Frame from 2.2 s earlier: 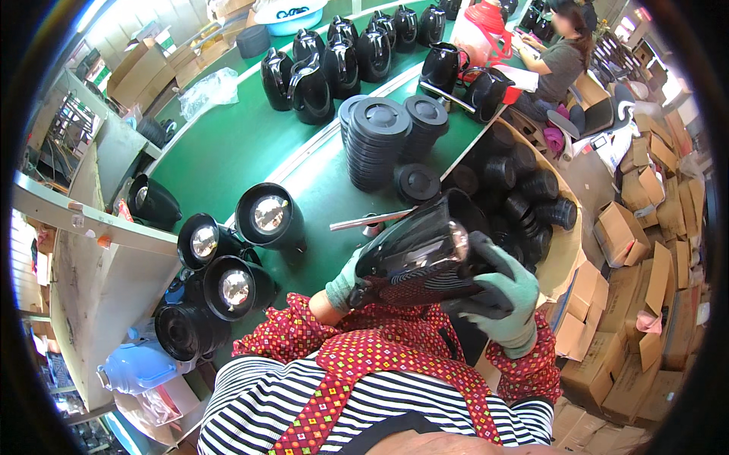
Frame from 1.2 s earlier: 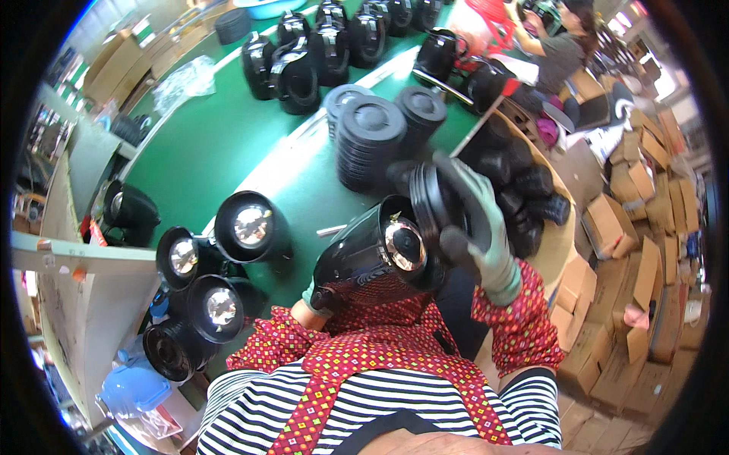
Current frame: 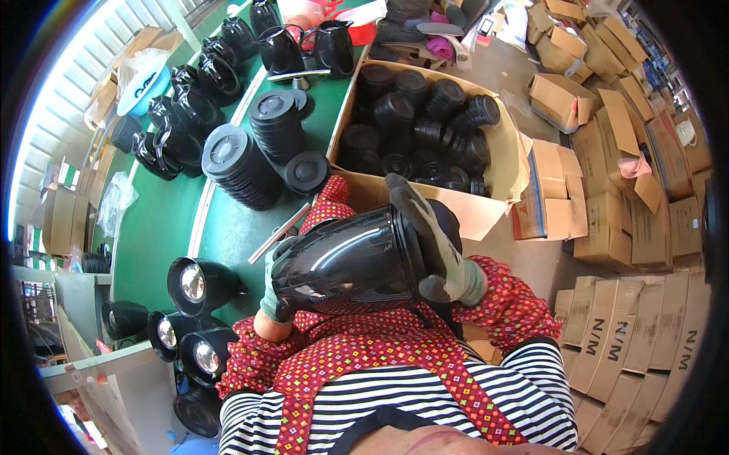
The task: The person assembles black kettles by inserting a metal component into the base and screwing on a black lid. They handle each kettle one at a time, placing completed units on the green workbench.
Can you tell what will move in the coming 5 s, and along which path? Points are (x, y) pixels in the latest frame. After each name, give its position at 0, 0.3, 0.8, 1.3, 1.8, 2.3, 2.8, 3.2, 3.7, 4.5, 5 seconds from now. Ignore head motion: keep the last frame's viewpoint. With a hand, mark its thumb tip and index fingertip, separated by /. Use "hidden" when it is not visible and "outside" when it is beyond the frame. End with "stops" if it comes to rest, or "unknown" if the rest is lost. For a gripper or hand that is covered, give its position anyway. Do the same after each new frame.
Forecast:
glossy black kettle: (345, 262) (343, 253) (337, 256) (328, 259) (342, 248) (319, 267) (326, 258) (325, 264) (354, 261) (328, 259) (344, 251)
round black base lid: (419, 248) (429, 235) (410, 245) (394, 247) (406, 240) (383, 260) (398, 243) hidden hidden hidden (420, 242)
left hand: (309, 262)/(302, 242) (312, 263)/(287, 228) (306, 260)/(298, 230) (323, 260)/(327, 227) (297, 234)/(296, 212) (325, 272)/(335, 244) (296, 255)/(305, 236) (310, 245)/(309, 193) (341, 309)/(354, 253) (306, 284)/(282, 260) (309, 296)/(294, 243)
right hand: (424, 268)/(398, 183) (421, 198)/(376, 203) (425, 255)/(398, 201) (402, 290)/(384, 202) (399, 210)/(371, 203) (382, 307)/(357, 216) (396, 247)/(385, 207) (360, 286)/(320, 240) (399, 288)/(358, 262) (384, 213)/(345, 227) (405, 213)/(386, 202)

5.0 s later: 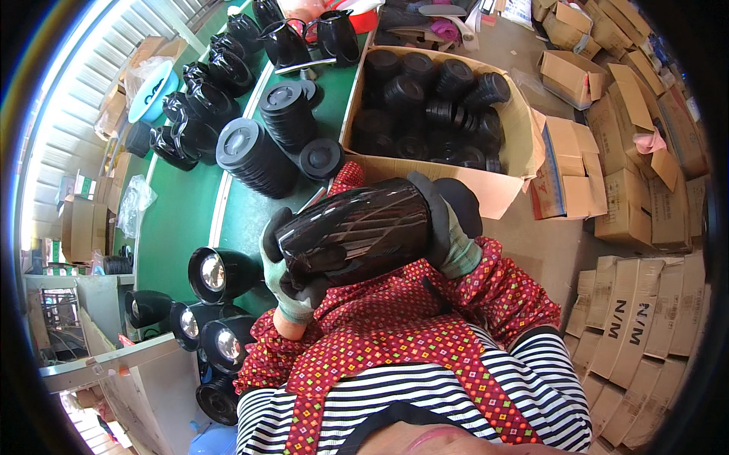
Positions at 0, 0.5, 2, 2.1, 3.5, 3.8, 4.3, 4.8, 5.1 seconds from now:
glossy black kettle: (355, 231) (354, 218) (396, 239) (399, 240) (395, 237) (403, 245) (391, 248) (349, 220) (361, 211)
round black base lid: (433, 220) (420, 209) hidden hidden hidden hidden hidden (425, 215) (426, 215)
left hand: (321, 276)/(307, 226) (286, 220)/(307, 201) (388, 295)/(370, 239) (387, 297)/(373, 243) (376, 287)/(324, 204) (380, 313)/(343, 206) (365, 299)/(352, 251) (277, 228)/(296, 205) (312, 231)/(311, 207)
right hand: (415, 191)/(396, 182) (402, 233)/(405, 157) (386, 263)/(375, 217) (387, 265)/(376, 219) (415, 244)/(415, 204) (410, 256)/(407, 214) (420, 250)/(403, 215) (413, 270)/(417, 169) (448, 227)/(398, 181)

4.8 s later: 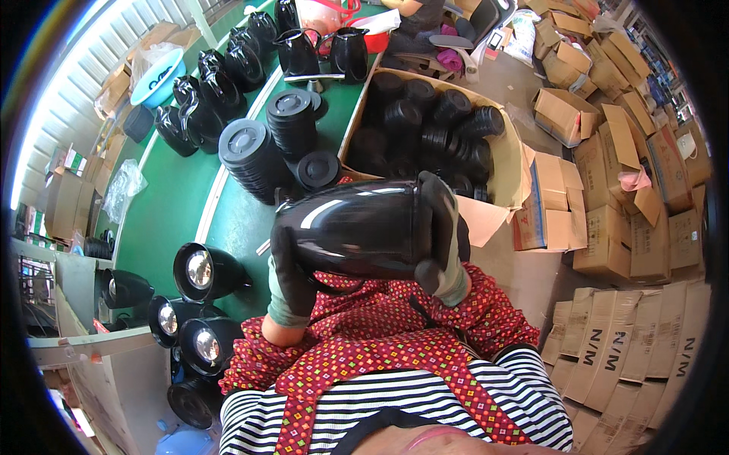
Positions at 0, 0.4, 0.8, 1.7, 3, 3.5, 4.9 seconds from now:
glossy black kettle: (351, 230) (365, 222) (364, 232) (396, 243) (396, 260) (385, 249) (401, 247)
round black base lid: (426, 230) (427, 230) (428, 231) hidden (403, 227) (382, 212) (401, 212)
metal T-handle wrench: (264, 247) (264, 247) (264, 247) (264, 247) (299, 223) (330, 190) (383, 226)
left hand: (277, 231)/(296, 211) (317, 235)/(317, 213) (299, 212)/(328, 205) (408, 287)/(349, 204) (291, 249)/(275, 214) (318, 215)/(317, 182) (352, 196)/(366, 228)
right hand: (411, 281)/(421, 187) (445, 242)/(400, 198) (400, 271)/(421, 197) (429, 206)/(392, 207) (400, 230)/(405, 213) (404, 236)/(392, 217) (384, 204)/(381, 190)

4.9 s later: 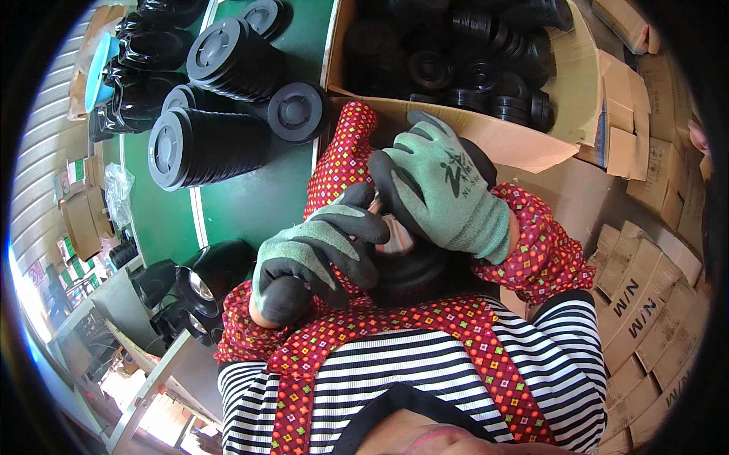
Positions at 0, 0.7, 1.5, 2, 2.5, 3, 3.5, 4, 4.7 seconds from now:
glossy black kettle: (412, 279) (412, 279) (412, 279) (412, 279) (412, 279) (412, 279) (412, 279) (401, 270) (133, 282)
metal T-handle wrench: (387, 225) (404, 228) (413, 199) (416, 201) (377, 206) (383, 197) (337, 168) (288, 179) (276, 211)
left hand: (294, 302)/(341, 301) (403, 202)/(380, 123) (387, 212)/(391, 180) (404, 221)/(386, 195) (501, 278)/(524, 209) (264, 308)/(350, 291) (295, 190)/(322, 198) (290, 210)/(281, 202) (151, 324)/(140, 309)
right hand: (388, 181)/(383, 152) (392, 199)/(393, 165) (418, 164)/(374, 112) (362, 181)/(317, 172) (351, 208)/(348, 206) (416, 235)/(408, 183) (358, 184)/(342, 118) (422, 235)/(425, 191) (257, 184)/(247, 183)

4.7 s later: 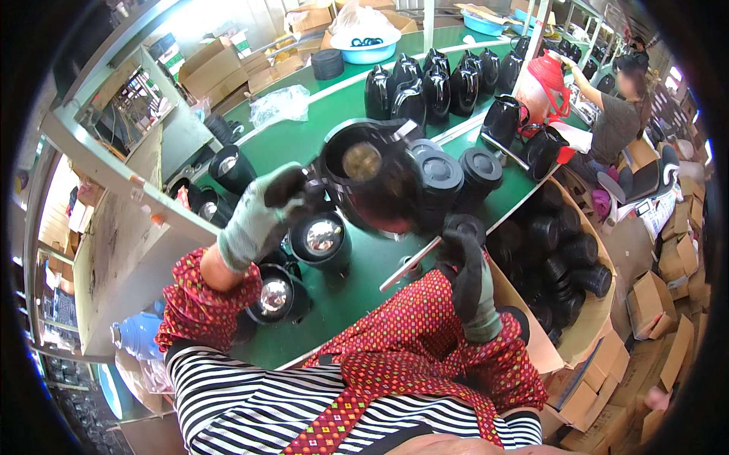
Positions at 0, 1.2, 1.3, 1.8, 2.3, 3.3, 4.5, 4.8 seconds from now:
glossy black kettle: (370, 176) (373, 120) stops
glossy black kettle: (232, 169) (235, 175) (245, 166) (417, 180) (516, 322) (401, 282) (467, 336) (489, 329)
round black base lid: (439, 171) (439, 171) (439, 171) (439, 171) (439, 171) (427, 166) (532, 364) (538, 348)
left hand: (308, 200)/(314, 182) (234, 167)/(234, 162) (250, 162)/(247, 151) (373, 224)/(392, 211) (445, 289)/(454, 236) (416, 292)/(425, 265) (435, 307)/(454, 302) (453, 298)/(455, 256)
right hand: (463, 244)/(447, 237) (431, 289)/(431, 275) (432, 288)/(432, 274) (450, 209)/(452, 164) (542, 331)/(532, 299) (412, 184)/(427, 150) (499, 394)/(544, 325) (540, 338)/(549, 304)

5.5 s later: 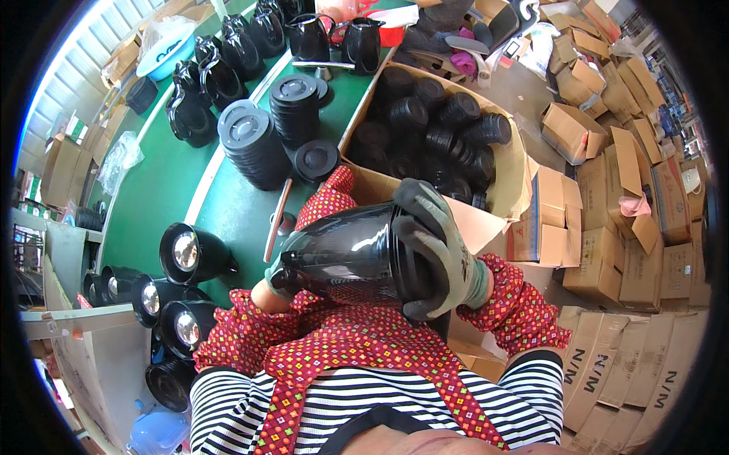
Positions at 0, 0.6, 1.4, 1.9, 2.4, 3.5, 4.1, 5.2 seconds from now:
glossy black kettle: (345, 255) (343, 258) (368, 243) (368, 249) (363, 255) (343, 253) (328, 239) (348, 248)
round black base lid: (415, 253) (421, 280) (459, 244) (450, 250) (445, 255) (424, 258) hidden hidden
left hand: (334, 253)/(353, 222) (342, 249)/(345, 214) (333, 245)/(298, 180) (326, 236)/(310, 181) (316, 237)/(305, 187) (326, 251)/(333, 225) (301, 220)/(308, 180) (309, 272)/(341, 239)
right hand: (398, 308)/(400, 209) (388, 321)/(393, 240) (447, 222)/(415, 195) (440, 220)/(405, 195) (437, 239)/(407, 200) (397, 312)/(400, 220) (353, 267)/(359, 204) (374, 278)/(347, 244)

